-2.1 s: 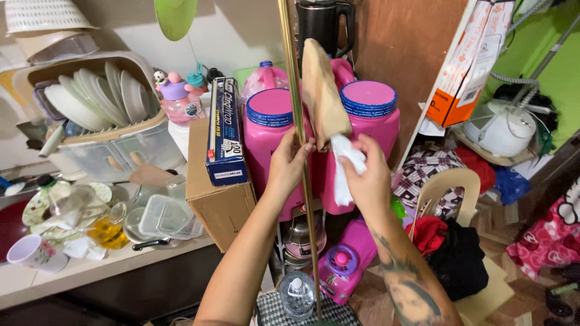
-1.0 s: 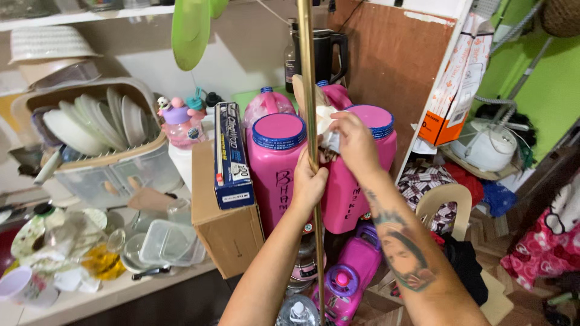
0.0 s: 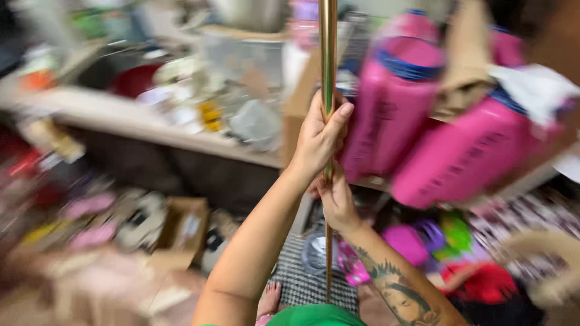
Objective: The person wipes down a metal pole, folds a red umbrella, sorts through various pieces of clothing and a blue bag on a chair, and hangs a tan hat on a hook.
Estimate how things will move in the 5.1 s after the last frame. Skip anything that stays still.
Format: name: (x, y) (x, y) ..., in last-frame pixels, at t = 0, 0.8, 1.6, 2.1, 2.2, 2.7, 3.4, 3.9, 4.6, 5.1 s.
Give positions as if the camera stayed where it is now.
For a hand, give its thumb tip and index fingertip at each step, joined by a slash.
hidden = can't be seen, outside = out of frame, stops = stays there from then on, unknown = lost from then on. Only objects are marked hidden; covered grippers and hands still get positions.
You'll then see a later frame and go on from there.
gold metal pole: (328, 127) outside outside hidden hidden hidden outside outside outside outside
left hand: (347, 110)/(342, 108) outside outside unknown
right hand: (322, 177)/(327, 153) outside outside unknown

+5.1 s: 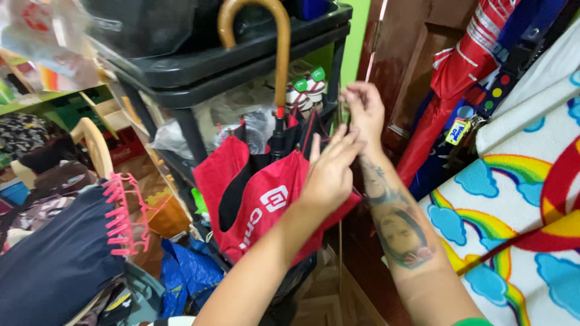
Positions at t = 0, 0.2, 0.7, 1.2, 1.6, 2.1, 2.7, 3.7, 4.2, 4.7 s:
red umbrella with wooden hook handle: (267, 199) (205, 264) (239, 231) outside outside outside outside outside outside outside
left hand: (342, 169)/(361, 143) (298, 183)/(315, 167) (225, 202)/(218, 179) (233, 223)/(224, 204) (128, 308)/(93, 291) outside outside outside outside outside
right hand: (350, 92)/(350, 86) (264, 87)/(271, 69) (242, 103)/(244, 88) (254, 132)/(248, 111) (238, 137)/(235, 119) (177, 224)/(177, 221) outside outside outside outside

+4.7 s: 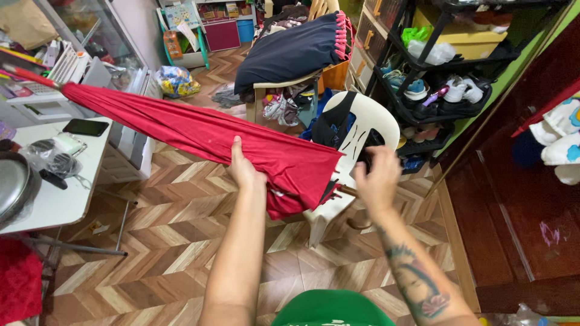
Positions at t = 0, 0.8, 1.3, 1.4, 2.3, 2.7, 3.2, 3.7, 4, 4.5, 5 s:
red umbrella with wooden hook handle: (236, 145) (241, 149) (239, 150) (237, 155) (213, 165) (257, 131) (219, 137) (223, 146) (215, 145) (215, 142) (229, 157)
left hand: (238, 137)/(240, 136) (237, 145)/(250, 148) (226, 151)/(242, 152) (222, 153)/(237, 152) (224, 144)/(243, 134) (225, 151)/(238, 145) (240, 150)/(234, 143) (212, 159)/(222, 152) (217, 156)/(223, 147) (229, 159)/(224, 154) (236, 154)/(228, 155)
right hand: (360, 165)/(372, 150) (293, 195)/(325, 169) (326, 175)/(338, 163) (328, 176)/(338, 163) (295, 214)/(286, 178) (318, 190)/(322, 176) (302, 169)/(314, 156) (324, 169)/(322, 169) (342, 176)/(332, 167) (308, 150)/(312, 141) (303, 184)/(317, 161)

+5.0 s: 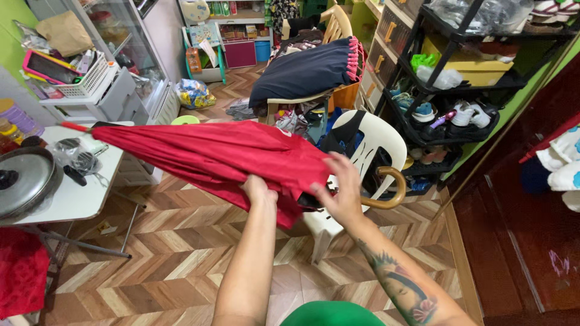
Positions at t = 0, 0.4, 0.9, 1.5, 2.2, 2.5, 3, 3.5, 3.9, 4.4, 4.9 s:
red umbrella with wooden hook handle: (249, 163) (250, 155) (251, 130) (284, 130) (280, 117) (247, 133) (254, 146) (290, 150) (285, 150) (263, 145) (251, 154)
left hand: (254, 162)/(247, 163) (264, 167)/(262, 158) (264, 163)/(266, 150) (277, 169)/(276, 177) (271, 133)/(236, 150) (267, 141)/(244, 140) (278, 157)/(249, 151) (283, 165)/(285, 172) (286, 167)/(287, 169) (290, 155)/(278, 150) (286, 160)/(282, 155)
right hand: (317, 186)/(330, 165) (313, 201)/(315, 168) (311, 209)/(315, 167) (322, 198)/(327, 174) (305, 195)/(305, 181) (303, 206)/(312, 197) (307, 208)/(290, 168) (333, 199)/(322, 189) (333, 201)/(317, 184) (310, 206)/(307, 187) (317, 207)/(327, 175)

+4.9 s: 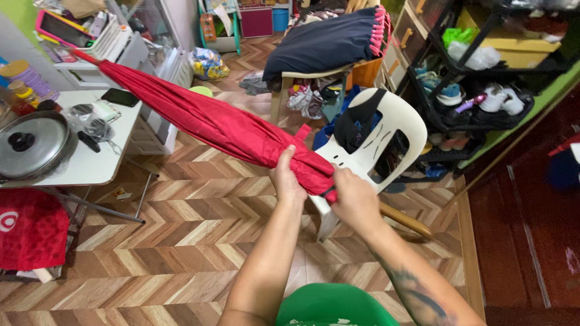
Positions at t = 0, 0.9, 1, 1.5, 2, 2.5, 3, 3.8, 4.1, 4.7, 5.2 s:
red umbrella with wooden hook handle: (254, 140) (259, 132) (258, 135) (369, 132) (451, 185) (536, 174) (541, 131) (505, 99) (519, 84) (503, 67) (503, 67)
white plastic chair: (370, 154) (370, 154) (370, 154) (370, 154) (370, 154) (370, 154) (370, 154) (370, 154) (370, 154) (370, 154) (320, 115)
left hand: (291, 148)/(287, 142) (310, 157)/(315, 153) (309, 155)/(312, 154) (342, 159)/(339, 152) (443, 167)/(440, 167) (548, 169)/(564, 168) (535, 68)/(576, 38) (505, 103)/(521, 76) (496, 103)/(505, 81) (344, 113)/(344, 96) (283, 159)/(275, 145)
right hand: (320, 200)/(333, 167) (326, 160)/(329, 159) (327, 165)/(329, 166) (377, 186)/(383, 170) (452, 213)/(474, 192) (492, 206)/(511, 179) (507, 149)/(525, 151) (475, 116)/(502, 112) (482, 104)/(522, 95) (345, 115)/(352, 91) (313, 134)/(318, 119)

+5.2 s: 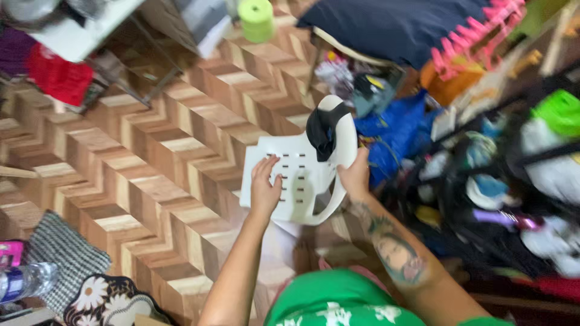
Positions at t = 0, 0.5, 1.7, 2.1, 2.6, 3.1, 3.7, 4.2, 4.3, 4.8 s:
white plastic chair: (304, 172) (163, 246) outside outside outside outside stops
small black garment: (324, 129) (149, 189) outside outside outside outside outside outside outside outside
left hand: (279, 180)/(278, 161) (132, 236)/(92, 215) outside outside outside outside outside outside outside outside
right hand: (339, 168)/(354, 156) (176, 215)/(170, 197) outside outside outside outside outside outside outside outside

